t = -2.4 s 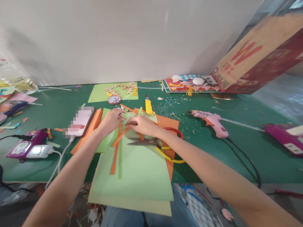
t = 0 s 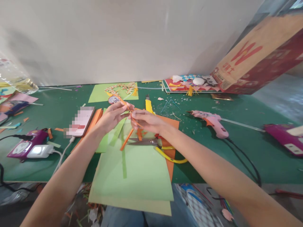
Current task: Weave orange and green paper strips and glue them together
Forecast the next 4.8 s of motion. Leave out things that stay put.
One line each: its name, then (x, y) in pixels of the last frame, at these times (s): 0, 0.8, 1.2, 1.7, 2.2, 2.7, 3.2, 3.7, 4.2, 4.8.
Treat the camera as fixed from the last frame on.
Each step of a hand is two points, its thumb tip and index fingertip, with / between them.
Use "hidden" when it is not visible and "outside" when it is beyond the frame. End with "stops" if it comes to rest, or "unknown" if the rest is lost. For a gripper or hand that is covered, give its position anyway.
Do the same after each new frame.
long orange paper strip: (129, 107) (135, 112) (137, 111) (134, 112) (134, 112) (132, 112) (131, 112) (134, 111) (135, 109) (134, 106)
left hand: (129, 106)/(129, 107) (136, 117)/(135, 112) (136, 119)/(135, 116) (135, 119)/(133, 115) (135, 117)/(133, 116) (133, 111)/(132, 112) (136, 111)/(132, 114) (139, 115)/(134, 118) (139, 119)/(135, 120) (139, 116)/(133, 118)
right hand: (129, 115)/(132, 119) (132, 110)/(136, 114) (139, 103)/(138, 103) (148, 102)/(142, 98) (134, 109)/(131, 104) (132, 112)/(126, 103) (134, 108)/(132, 107) (135, 105)/(136, 112) (133, 108)/(136, 112) (132, 110)/(133, 113)

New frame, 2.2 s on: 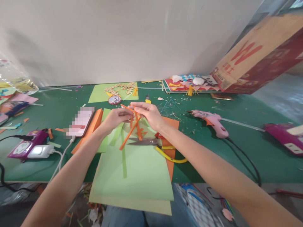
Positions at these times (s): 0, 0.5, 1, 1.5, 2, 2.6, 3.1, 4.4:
long orange paper strip: (134, 112) (132, 112) (131, 112) (134, 111) (135, 109) (134, 106) (134, 106) (136, 105)
left hand: (135, 117)/(133, 116) (133, 111)/(133, 112) (136, 111)/(133, 114) (139, 115)/(134, 118) (139, 119)/(135, 120) (139, 117)/(133, 118) (138, 117)/(132, 117) (134, 114)/(131, 116)
right hand: (134, 109)/(131, 104) (132, 112)/(127, 104) (134, 108)/(132, 107) (135, 105)/(136, 112) stops

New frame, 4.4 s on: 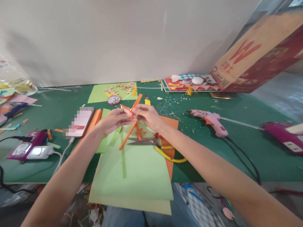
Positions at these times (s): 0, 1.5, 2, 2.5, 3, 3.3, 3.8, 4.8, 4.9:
left hand: (133, 114)/(130, 116) (134, 117)/(130, 109) (134, 117)/(130, 110) (134, 118)/(131, 110) (135, 118)/(131, 110) stops

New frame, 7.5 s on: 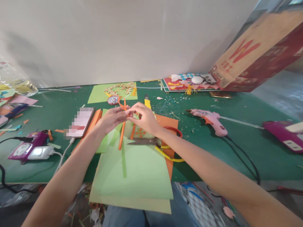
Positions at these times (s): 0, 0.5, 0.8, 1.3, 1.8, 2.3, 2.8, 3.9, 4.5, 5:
long orange paper strip: (125, 105) (123, 106) (122, 106) (124, 108) (126, 108) (131, 115) (134, 115) (135, 116) (134, 118) (133, 118)
left hand: (129, 112)/(130, 110) (128, 111)/(128, 109) (128, 111)/(128, 109) (131, 112)/(130, 111) (131, 113)/(130, 111) (134, 128)/(134, 126) (134, 131)/(136, 127) (133, 132)/(137, 128) (135, 124)/(136, 127) (135, 121)/(136, 126)
right hand: (127, 117)/(126, 114) (128, 116)/(125, 112) (128, 116)/(129, 115) (130, 115)/(130, 119) (131, 109)/(134, 113) (131, 122)/(123, 118) (133, 127)/(128, 124) (134, 122)/(133, 122) (132, 123)/(132, 122) (132, 121)/(130, 119)

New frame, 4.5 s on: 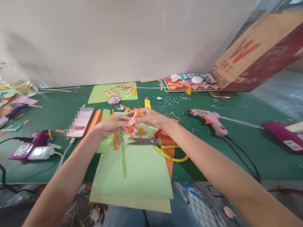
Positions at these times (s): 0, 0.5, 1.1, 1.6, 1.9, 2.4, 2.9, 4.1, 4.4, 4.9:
long orange paper strip: (134, 118) (133, 118) (133, 119) (132, 120) stops
right hand: (133, 123)/(133, 122) (133, 121)/(131, 119) (132, 120)/(130, 119) (133, 119)/(129, 116) (133, 117)/(129, 115) (134, 116)/(135, 116) (133, 118)/(136, 117) (132, 118)/(135, 118) (133, 118)/(134, 118) (134, 116)/(136, 116)

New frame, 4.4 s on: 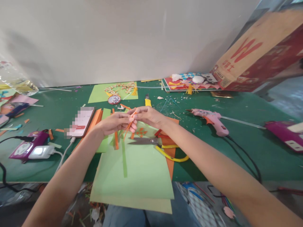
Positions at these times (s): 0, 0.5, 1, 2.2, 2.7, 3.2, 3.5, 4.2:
long orange paper strip: (130, 123) (132, 121) (135, 126) (131, 126) (131, 124) (123, 107) (127, 108) (127, 109)
left hand: (135, 120)/(135, 125) (135, 120)/(135, 125) (139, 118)/(141, 121) (140, 117)/(139, 124) (139, 118)/(139, 125) (128, 104)/(131, 108) (131, 106)/(137, 109) (132, 107)/(137, 111)
right hand: (134, 117)/(135, 117) (134, 115)/(136, 115) (134, 113)/(138, 115) (132, 114)/(136, 116) (133, 111)/(138, 114) (137, 98)/(137, 108) (127, 117)/(129, 122) (127, 119)/(129, 123)

